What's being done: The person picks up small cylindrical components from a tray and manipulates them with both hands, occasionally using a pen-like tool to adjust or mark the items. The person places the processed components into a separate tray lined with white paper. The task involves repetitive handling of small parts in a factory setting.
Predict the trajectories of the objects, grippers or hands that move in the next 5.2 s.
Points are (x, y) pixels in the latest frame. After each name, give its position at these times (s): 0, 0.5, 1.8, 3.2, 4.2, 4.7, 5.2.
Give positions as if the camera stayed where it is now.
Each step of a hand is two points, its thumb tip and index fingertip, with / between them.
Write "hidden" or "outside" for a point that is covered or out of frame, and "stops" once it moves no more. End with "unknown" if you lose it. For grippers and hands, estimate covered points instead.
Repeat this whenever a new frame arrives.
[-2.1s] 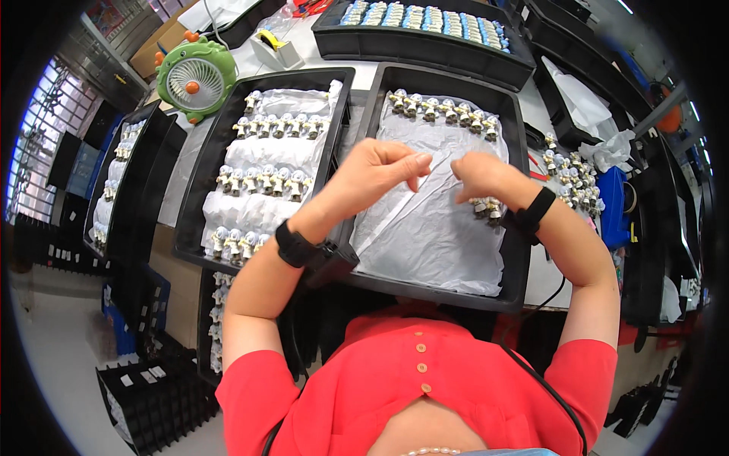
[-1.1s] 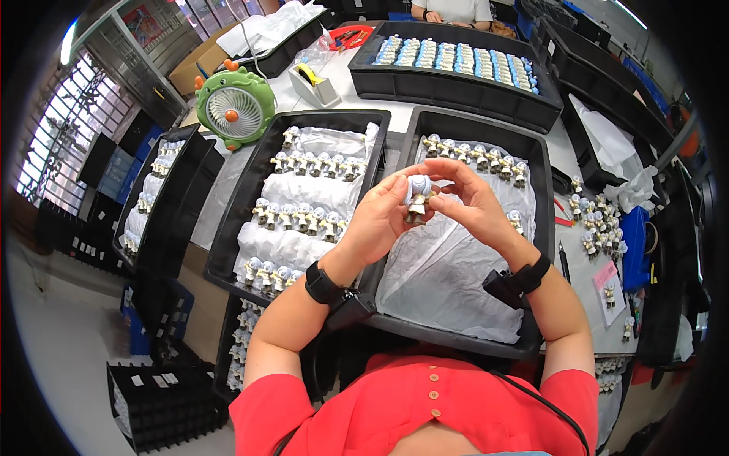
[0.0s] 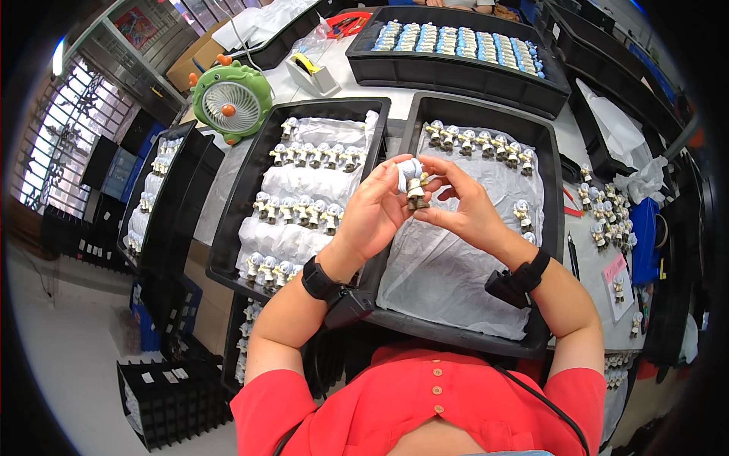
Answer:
small white figurine with pale blue hair: (413, 184) (412, 182) (412, 178) (413, 171) (424, 175) (283, 191) (267, 227)
left hand: (390, 164)/(411, 156) (387, 161)/(408, 155) (391, 164)/(399, 152) (391, 164)/(401, 143) (418, 169)/(416, 153) (288, 201)/(282, 183) (248, 252)/(247, 235)
right hand: (419, 217)/(423, 160) (420, 212)/(426, 161) (427, 203)/(427, 169) (429, 196)/(429, 172) (431, 206)/(430, 178) (434, 191)/(432, 166) (432, 196)/(427, 185)

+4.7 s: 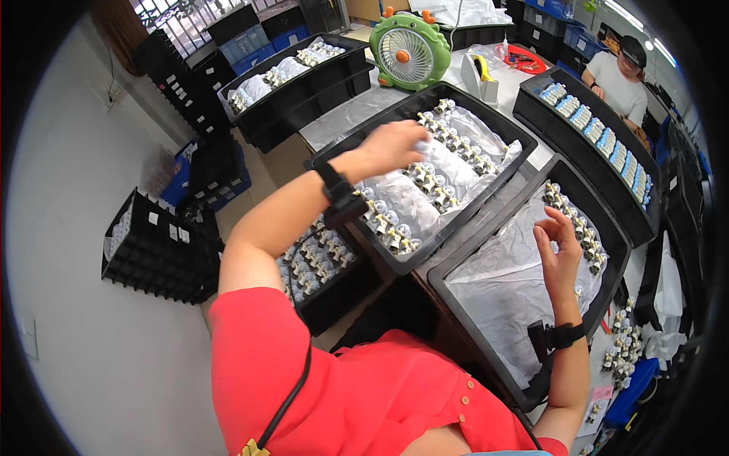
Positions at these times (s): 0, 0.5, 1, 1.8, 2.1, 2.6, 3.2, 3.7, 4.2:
small white figurine with pale blue hair: (421, 148) (380, 167) (350, 181) (350, 185) (352, 186) (355, 183) (357, 183) (358, 185) hidden
left hand: (421, 159)/(425, 142) (345, 176)/(354, 162) (346, 169)/(354, 166) (339, 184)/(352, 176) (346, 190)/(354, 178) (348, 186)/(351, 176) (347, 185)/(347, 175) (352, 191)/(358, 177) (353, 186)/(351, 171)
right hand: (537, 230)/(547, 210) (533, 232)/(535, 222) (529, 234)/(530, 226) (524, 237)/(524, 229) stops

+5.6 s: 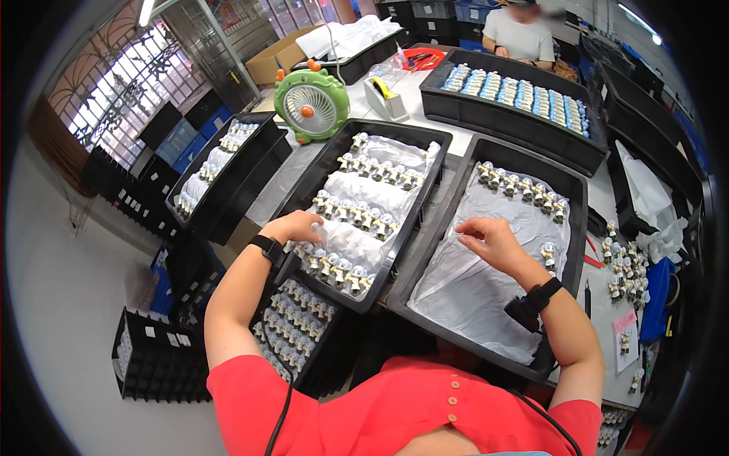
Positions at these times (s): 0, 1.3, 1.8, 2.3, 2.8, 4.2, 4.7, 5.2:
small white figurine with pale blue hair: (548, 254) (501, 220) (473, 206) stops
left hand: (320, 242)/(321, 222) (478, 216)/(483, 207) (463, 195)/(482, 196) (460, 197)/(482, 202) (466, 203)/(482, 205) (462, 195)/(486, 198) stops
right hand: (463, 238)/(461, 231) (499, 220)/(506, 204) (469, 238)/(477, 181) (474, 238)/(482, 186) (475, 238)/(480, 189) (471, 240)/(490, 180) stops

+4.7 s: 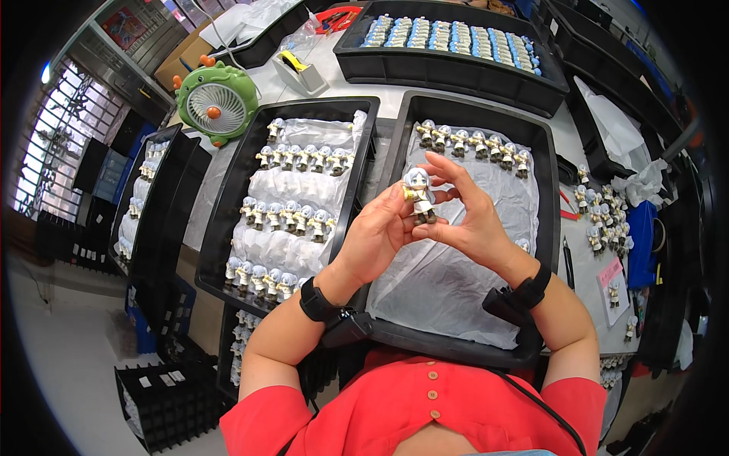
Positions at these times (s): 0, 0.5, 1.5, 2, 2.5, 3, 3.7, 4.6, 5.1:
small white figurine with pale blue hair: (420, 195) (420, 196) (419, 205) (420, 199) (412, 197) (404, 193) (412, 191) (417, 185) (317, 121)
left hand: (396, 182)/(430, 175) (398, 183)/(431, 173) (402, 191)/(430, 177) (413, 205)/(427, 170) (402, 205)/(417, 167) (387, 186)/(413, 165) (404, 186)/(410, 167) (409, 188)/(404, 163) (323, 117)/(308, 111)
right hand: (419, 235)/(430, 155) (418, 234)/(429, 155) (419, 238)/(434, 153) (421, 234)/(430, 159) (422, 227)/(428, 165) (423, 227)/(428, 173) (431, 212)/(429, 187) (428, 212)/(436, 180) (439, 198)/(441, 172)

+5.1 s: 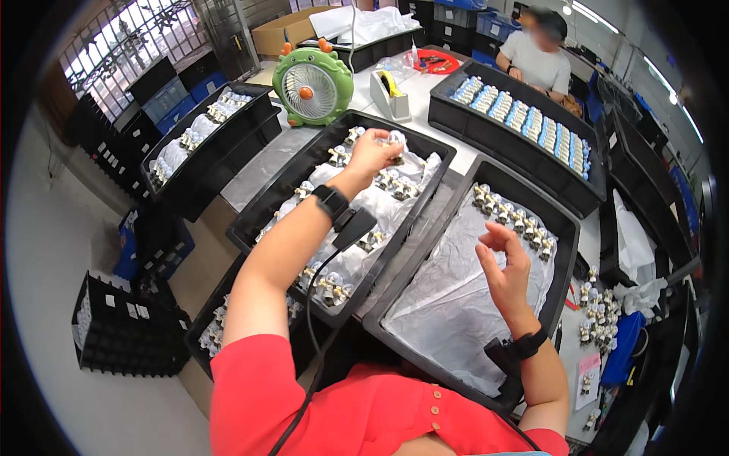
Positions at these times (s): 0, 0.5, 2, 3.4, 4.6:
small white figurine with pale blue hair: (395, 146) (418, 162) hidden hidden (425, 164)
left hand: (403, 145)/(391, 134) (421, 166)/(413, 154) (503, 313)/(513, 302) (452, 217)/(472, 205) (466, 212)/(479, 203)
right hand: (480, 247)/(489, 227) (482, 244)/(485, 229) (514, 213)/(519, 206) (450, 251)/(477, 209) (467, 261)/(508, 205)

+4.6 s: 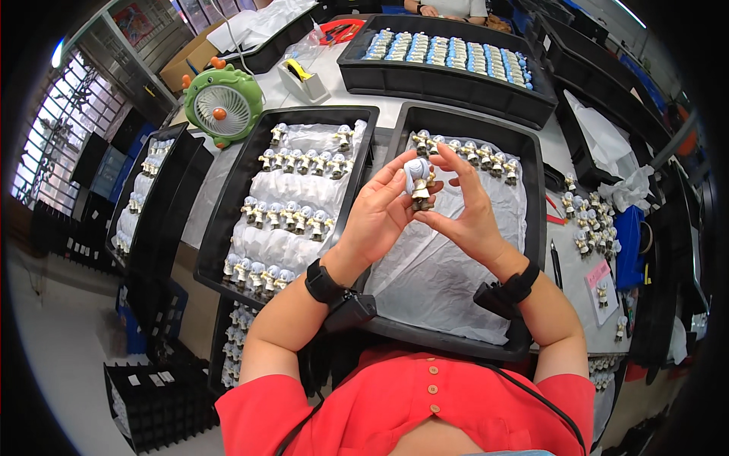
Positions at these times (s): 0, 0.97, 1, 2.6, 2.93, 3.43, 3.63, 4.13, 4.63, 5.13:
small white figurine with pale blue hair: (419, 185) (416, 174) (416, 174) (417, 172) (407, 177) (343, 135) (310, 134) (329, 133) hidden hidden
left hand: (399, 169)/(414, 153) (414, 182)/(407, 141) (414, 182)/(407, 141) (404, 171)/(403, 141) (416, 181)/(411, 157) (352, 139)/(342, 120) (317, 137)/(303, 130) (332, 134)/(323, 126) (315, 135)/(309, 125) (337, 110)/(340, 99)
right hand: (421, 218)/(441, 146) (423, 205)/(434, 159) (424, 205)/(434, 159) (437, 189)/(426, 173) (421, 206)/(419, 182) (421, 201)/(418, 179) (424, 197)/(421, 176) (424, 199)/(420, 180) (405, 196)/(403, 183) (402, 200)/(399, 190)

